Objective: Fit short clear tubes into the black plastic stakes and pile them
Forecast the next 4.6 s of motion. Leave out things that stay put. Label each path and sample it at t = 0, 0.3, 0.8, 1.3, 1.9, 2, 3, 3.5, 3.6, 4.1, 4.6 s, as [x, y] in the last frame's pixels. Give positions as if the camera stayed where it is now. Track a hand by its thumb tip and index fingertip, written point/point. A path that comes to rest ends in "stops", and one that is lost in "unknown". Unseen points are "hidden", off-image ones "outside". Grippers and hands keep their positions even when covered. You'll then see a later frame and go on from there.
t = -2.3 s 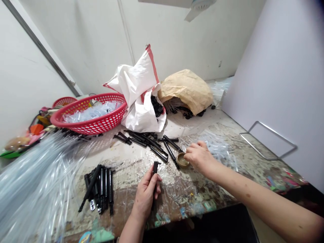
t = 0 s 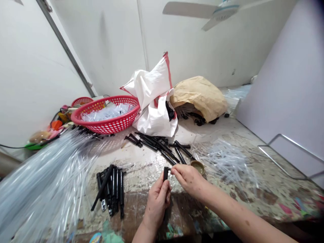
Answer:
black plastic stake: [166, 188] [138, 182] [114, 183] [123, 190] stops
black plastic stake: [184, 150] [183, 148] [194, 142] [159, 184] [164, 190] [164, 191] [162, 192] [162, 191] [162, 190] [163, 188] [164, 192]
short clear tube: [172, 170] [147, 162] hidden hidden hidden hidden hidden hidden hidden hidden hidden
short clear tube: hidden hidden hidden hidden hidden hidden hidden hidden hidden [206, 133] [201, 153]
left hand: [169, 181]/[167, 171] [144, 176]/[139, 165] [123, 165]/[114, 158] [163, 171]/[163, 166] [167, 175]/[166, 169] [166, 175]/[167, 169] [167, 176]/[167, 171] [169, 175]/[166, 170] [168, 175]/[166, 170] [167, 174]/[164, 168] [170, 176]/[168, 169]
right hand: [173, 170]/[174, 178] [186, 150]/[185, 155] [192, 143]/[193, 148] [189, 152]/[190, 160] [198, 141]/[197, 143] [200, 137]/[198, 139] [220, 151]/[215, 152] [208, 127]/[205, 124] [212, 130]/[210, 131] [203, 134]/[205, 132] [205, 154]/[203, 156]

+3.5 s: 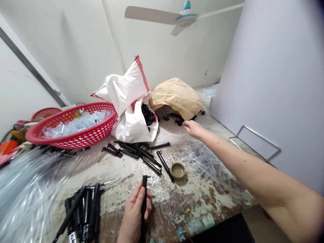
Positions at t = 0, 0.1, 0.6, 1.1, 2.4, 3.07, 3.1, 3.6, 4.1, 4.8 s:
black plastic stake: [144, 205] [144, 203] [144, 199] [145, 205] [139, 208] [137, 209] [137, 209] [140, 211] [140, 209] [65, 227]
short clear tube: hidden hidden [185, 134] [179, 156] [149, 178] [147, 178] [147, 178] [151, 182] [150, 181] [81, 190]
left hand: [146, 188]/[146, 181] [146, 187]/[146, 180] [145, 186]/[144, 179] [148, 188]/[147, 179] [141, 192]/[147, 189] [139, 193]/[145, 190] [139, 193]/[146, 190] [144, 194]/[150, 194] [144, 193]/[149, 192] [70, 211]/[74, 198]
right hand: [185, 128]/[182, 125] [189, 131]/[187, 131] [182, 135]/[184, 133] [183, 156]/[181, 159] [155, 178]/[153, 180] [152, 179]/[151, 180] [152, 179]/[151, 182] [151, 183]/[153, 189] [152, 182]/[152, 188] [154, 205]/[150, 200]

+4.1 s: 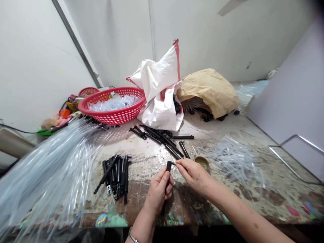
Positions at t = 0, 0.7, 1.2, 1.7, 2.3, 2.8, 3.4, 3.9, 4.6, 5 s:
black plastic stake: [167, 184] [110, 177] hidden hidden hidden hidden hidden hidden hidden hidden
black plastic stake: [173, 153] [173, 153] [173, 153] [172, 152] [178, 171] [170, 178] [173, 184] [176, 189] stops
bunch of black plastic stakes: [114, 176] [114, 176] [123, 169] [128, 157] [126, 161] stops
short clear tube: [175, 164] [118, 155] hidden hidden hidden hidden hidden hidden hidden hidden
short clear tube: hidden hidden hidden hidden hidden [201, 149] [202, 153] [199, 160] [184, 165] [184, 168]
left hand: [171, 172]/[173, 173] [113, 168]/[113, 160] [132, 170]/[117, 157] [133, 155]/[122, 143] [175, 175]/[180, 166] [174, 168]/[173, 164] [177, 171]/[178, 167] [181, 175]/[177, 164] [177, 176]/[178, 167] [179, 177]/[180, 168]
right hand: [178, 166]/[176, 171] [178, 185]/[173, 180] [178, 198]/[174, 203] [174, 158]/[175, 158] [187, 168]/[181, 168] [200, 153]/[202, 155] [207, 153]/[204, 154] [203, 161]/[204, 165] [190, 166]/[188, 167] [187, 169]/[186, 175]

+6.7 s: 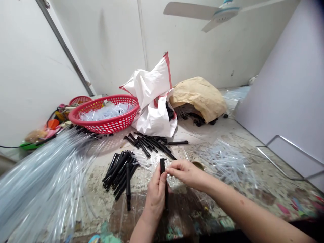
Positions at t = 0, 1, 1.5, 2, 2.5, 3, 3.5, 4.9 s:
black plastic stake: [164, 182] [169, 192] [170, 193] [168, 195] [168, 196] [170, 196] [144, 183] [132, 187]
black plastic stake: [167, 152] [167, 152] [167, 152] [167, 152] [167, 152] [167, 152] [167, 152] [170, 191]
short clear tube: hidden [197, 166] [186, 168] [179, 171] [177, 173] [179, 173] [152, 161] hidden
left hand: [164, 172]/[161, 161] [172, 180]/[168, 168] [173, 182]/[170, 170] [167, 180]/[170, 174] [168, 180]/[168, 169] [171, 182]/[173, 170] [145, 173]/[142, 161] [176, 177]/[174, 169]
right hand: [167, 168]/[169, 175] [201, 163]/[200, 166] [193, 169]/[189, 170] [185, 171]/[181, 171] [180, 175]/[179, 180] [181, 175]/[181, 182] [182, 171]/[177, 169] [208, 158]/[206, 158]

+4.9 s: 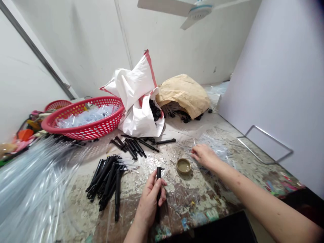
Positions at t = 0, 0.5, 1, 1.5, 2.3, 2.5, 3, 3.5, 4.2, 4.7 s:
black plastic stake: [158, 192] [160, 194] [157, 195] [154, 194] [155, 195] [154, 195] [112, 190] [115, 203] [120, 193] [120, 193]
black plastic stake: [149, 145] [149, 145] [149, 145] [149, 145] [149, 145] [149, 145] [149, 145] [147, 149] [156, 192] [156, 193]
short clear tube: [194, 144] [183, 164] [170, 169] [164, 169] [164, 172] [164, 172] hidden hidden hidden hidden
left hand: [161, 178]/[161, 170] [162, 180]/[160, 169] [158, 181]/[159, 171] [155, 180]/[156, 171] [159, 182]/[161, 172] [159, 182]/[162, 172] [111, 180]/[106, 168] [108, 172]/[100, 165] [157, 179]/[157, 173] [157, 181]/[154, 169]
right hand: [194, 154]/[193, 155] [186, 163]/[186, 167] [176, 168]/[175, 170] [169, 168]/[169, 170] [166, 173]/[168, 181] [164, 173]/[168, 182] [158, 153]/[158, 157] [148, 152]/[152, 153] [196, 147]/[194, 151] [195, 144]/[194, 146]

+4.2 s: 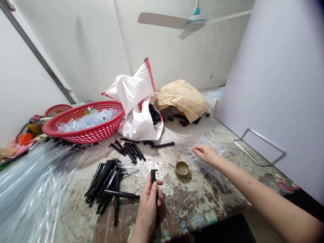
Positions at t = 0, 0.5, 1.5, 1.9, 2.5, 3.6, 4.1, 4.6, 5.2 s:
black plastic stake: [155, 194] [155, 195] [156, 198] [154, 198] [157, 199] [102, 186] [106, 191] [111, 196] [111, 196]
black plastic stake: [140, 152] [140, 152] [140, 152] [140, 152] [140, 152] [140, 152] [140, 168] [158, 196] [160, 198]
short clear tube: hidden [189, 148] [169, 170] [162, 173] [164, 175] hidden hidden hidden hidden
left hand: [157, 182]/[157, 175] [157, 183]/[153, 172] [158, 185]/[160, 178] [156, 185]/[159, 179] [159, 187]/[160, 176] [102, 175]/[100, 165] [121, 170]/[117, 161] [161, 183]/[157, 173] [162, 184]/[160, 173]
right hand: [194, 150]/[193, 154] [194, 147]/[192, 149] [175, 170]/[173, 172] [167, 171]/[166, 172] [166, 176]/[168, 183] [135, 154]/[137, 153] [140, 170]/[141, 173] [189, 150]/[187, 153] [188, 154]/[185, 155]

